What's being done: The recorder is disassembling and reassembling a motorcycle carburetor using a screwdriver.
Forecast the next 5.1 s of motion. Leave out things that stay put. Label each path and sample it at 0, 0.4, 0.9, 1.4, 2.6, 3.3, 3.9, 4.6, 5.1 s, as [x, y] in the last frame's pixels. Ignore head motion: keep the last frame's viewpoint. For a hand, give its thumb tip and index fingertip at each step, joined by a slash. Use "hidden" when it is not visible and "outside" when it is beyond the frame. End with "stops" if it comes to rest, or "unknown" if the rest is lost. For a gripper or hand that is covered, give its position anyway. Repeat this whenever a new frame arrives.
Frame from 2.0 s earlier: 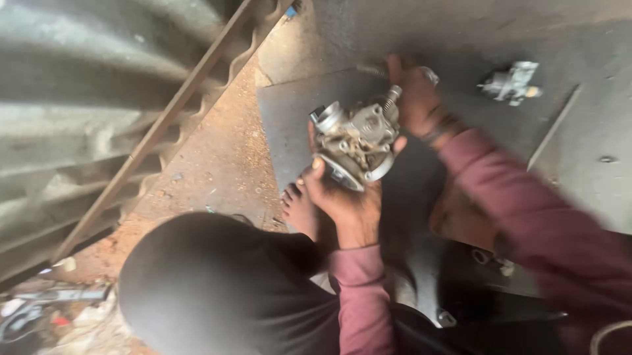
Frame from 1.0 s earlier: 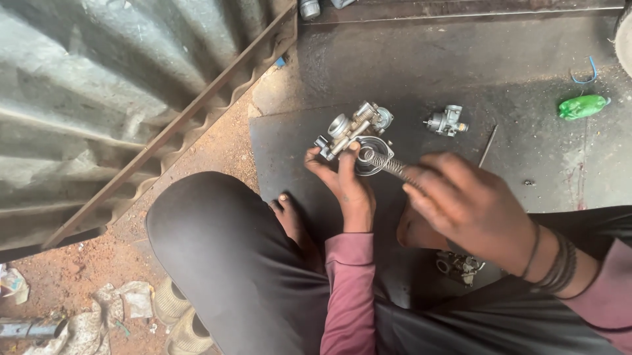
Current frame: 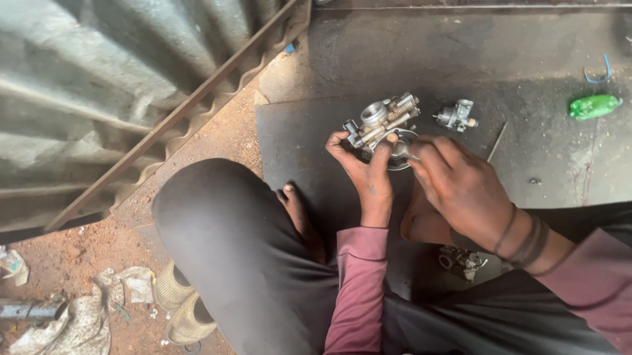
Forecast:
metal carburetor body: [385, 128] [388, 126] [376, 128] [372, 131] [346, 135] [352, 128] [365, 119] [363, 123] [359, 128]
long coil spring: [402, 150] [397, 149] [392, 147] [400, 153] [361, 179] [345, 158] [388, 152] [376, 147] [387, 146]
round metal carburetor cap: hidden hidden hidden hidden [390, 121] outside [526, 24] [471, 142] [461, 150]
left hand: [388, 141]/[349, 131] [392, 140]/[354, 132] [376, 137]/[344, 135] [369, 136]/[341, 138] [342, 141]/[309, 126] [341, 132]/[315, 128] [346, 132]/[325, 124] [355, 129]/[330, 123] [357, 129]/[331, 128]
right hand: [413, 170]/[414, 149] [401, 169]/[396, 146] [399, 173]/[395, 146] [402, 169]/[411, 143] [381, 135]/[386, 107] [412, 3]/outside outside/[493, 21] [482, 168]/[473, 107] [511, 125]/[434, 132]

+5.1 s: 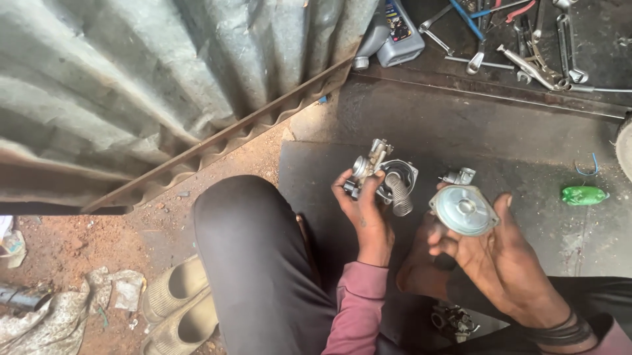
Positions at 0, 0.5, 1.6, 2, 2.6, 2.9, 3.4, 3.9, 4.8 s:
metal carburetor body: [377, 175] [379, 176] [388, 178] [397, 168] [409, 172] [418, 171] [425, 170] [433, 170] [432, 173]
long coil spring: [399, 194] [416, 203] [432, 192] [445, 186] hidden hidden hidden hidden hidden
round metal carburetor cap: [464, 209] [451, 213] [472, 199] [498, 201] [468, 196] [451, 191] [455, 192] [465, 185] [463, 191]
left hand: [376, 175]/[352, 170] [384, 182]/[357, 172] [402, 180]/[366, 172] [421, 176]/[375, 162] [430, 184]/[386, 166] [428, 186]/[393, 169] [428, 185]/[396, 171] [420, 179]/[401, 175] [416, 181]/[399, 176]
right hand: [508, 194]/[443, 189] [484, 206]/[446, 188] [468, 213]/[486, 177] [518, 222]/[516, 182] [463, 213]/[484, 174] [442, 217]/[467, 173] [439, 217]/[471, 173] [449, 204]/[483, 167] [448, 215]/[479, 170]

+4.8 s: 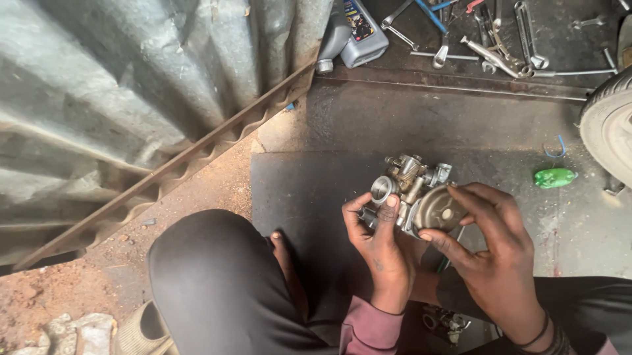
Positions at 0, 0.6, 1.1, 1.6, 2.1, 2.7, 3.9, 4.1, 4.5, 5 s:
metal carburetor body: [407, 191] [406, 197] [408, 191] [409, 188] [416, 190] [416, 192] [439, 202] [444, 192] [429, 179] [333, 164]
round metal carburetor cap: [439, 211] [437, 220] [448, 209] [444, 210] [449, 213] [446, 215] [450, 235] [451, 217] [436, 203] [331, 175]
left hand: [391, 202]/[374, 196] [394, 200]/[374, 195] [399, 201]/[378, 196] [402, 202]/[381, 199] [405, 206]/[381, 200] [399, 204]/[379, 197] [397, 206]/[392, 190] [449, 232]/[395, 170] [440, 215]/[370, 157] [334, 178]/[292, 164]
right hand: [426, 237]/[453, 189] [432, 249]/[447, 195] [438, 225]/[464, 192] [434, 224]/[464, 201] [439, 225]/[471, 205] [446, 223]/[473, 209] [439, 243]/[460, 193] [445, 220]/[460, 185] [461, 209]/[442, 179] [385, 165]/[384, 161]

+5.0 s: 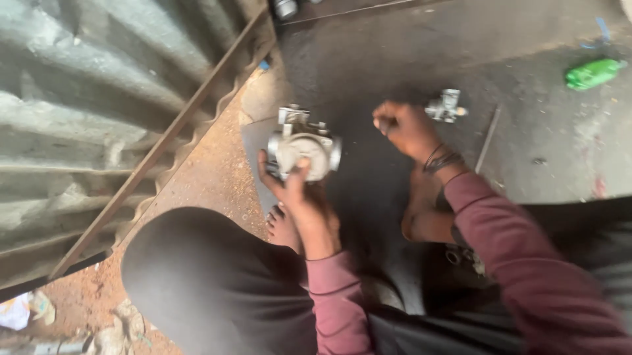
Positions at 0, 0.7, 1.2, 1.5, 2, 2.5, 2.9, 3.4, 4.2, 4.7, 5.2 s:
metal carburetor body: [303, 145] [308, 137] [327, 125] [353, 193] [297, 319] [271, 261] [254, 236] [249, 242] [317, 209] [308, 205] [302, 198]
round metal carburetor cap: [303, 158] [328, 142] [362, 141] [412, 230] [362, 344] [326, 285] [312, 264] [308, 267] [346, 230] [340, 225] [334, 219]
small silver screw: hidden hidden hidden [444, 213] [358, 302] [333, 281] [312, 282] [311, 277] [341, 241] [339, 236] [331, 228]
left hand: [301, 165]/[262, 152] [333, 146]/[277, 141] [371, 148]/[269, 106] [434, 233]/[265, 163] [379, 318]/[217, 334] [342, 271]/[218, 267] [327, 251]/[215, 245] [313, 250]/[217, 247] [346, 228]/[284, 198] [349, 234]/[277, 196] [345, 221]/[271, 192]
right hand: [375, 122]/[374, 117] [356, 135]/[352, 129] [418, 33]/[393, 13] [475, 236]/[464, 205] [379, 310]/[367, 297] [355, 297]/[352, 274] [336, 302]/[322, 277] [329, 294]/[324, 268] [358, 259]/[356, 238] [361, 255]/[346, 225] [355, 252]/[341, 222]

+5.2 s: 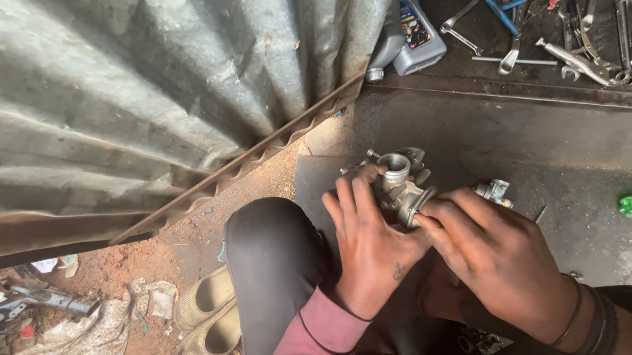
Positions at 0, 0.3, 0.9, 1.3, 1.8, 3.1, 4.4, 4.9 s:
metal carburetor body: [398, 184] [400, 186] [399, 189] [399, 188] [399, 191] [401, 192] [406, 193] [409, 195]
round metal carburetor cap: [420, 207] [420, 210] [421, 215] [421, 215] [416, 218] [422, 214] [422, 220] [423, 221]
left hand: [424, 214]/[378, 172] [417, 220]/[384, 172] [419, 220]/[383, 177] [431, 224]/[382, 176] [418, 220]/[387, 174] [420, 226]/[388, 170] [420, 226]/[395, 173] [429, 228]/[395, 177]
right hand: [429, 237]/[426, 210] [430, 238]/[433, 215] [432, 245]/[429, 220] [435, 245]/[439, 216] [425, 235]/[427, 213] [430, 236]/[432, 187] [433, 237]/[428, 203] [435, 228]/[434, 196]

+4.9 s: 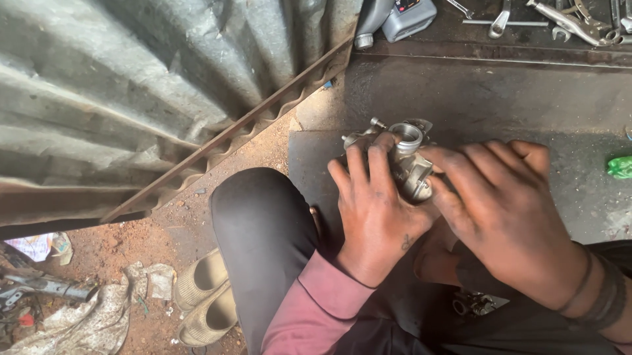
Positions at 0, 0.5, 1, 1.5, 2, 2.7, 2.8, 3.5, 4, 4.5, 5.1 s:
metal carburetor body: [405, 156] [404, 154] [401, 174] [420, 188] [390, 161] [303, 139] [305, 140] [365, 157] [390, 161] [379, 158] [382, 157]
round metal carburetor cap: [420, 181] [418, 181] [407, 180] [398, 172] [365, 155] [278, 154] [285, 153] [372, 165] [402, 171] [392, 164] [399, 164]
small silver screw: [423, 179] [398, 170] [373, 160] hidden hidden hidden hidden [335, 151] [366, 157] [356, 153] [364, 154]
small silver screw: hidden hidden hidden hidden hidden hidden hidden [431, 204] [441, 182] [426, 179] [436, 182]
left hand: [427, 190]/[390, 136] [431, 185]/[395, 132] [399, 181]/[363, 123] [382, 160]/[404, 139] [349, 146]/[362, 127] [261, 153]/[263, 116] [272, 154]/[266, 116] [363, 169]/[335, 122] [399, 172]/[362, 127] [390, 165]/[352, 129] [401, 167]/[348, 126]
right hand: [432, 187]/[431, 154] [426, 193]/[427, 153] [444, 244]/[416, 172] [428, 237]/[412, 169] [439, 205]/[447, 88] [383, 180]/[377, 173] [384, 171]/[380, 166] [452, 209]/[433, 189] [454, 187]/[447, 174] [438, 187]/[433, 170] [447, 185]/[441, 167]

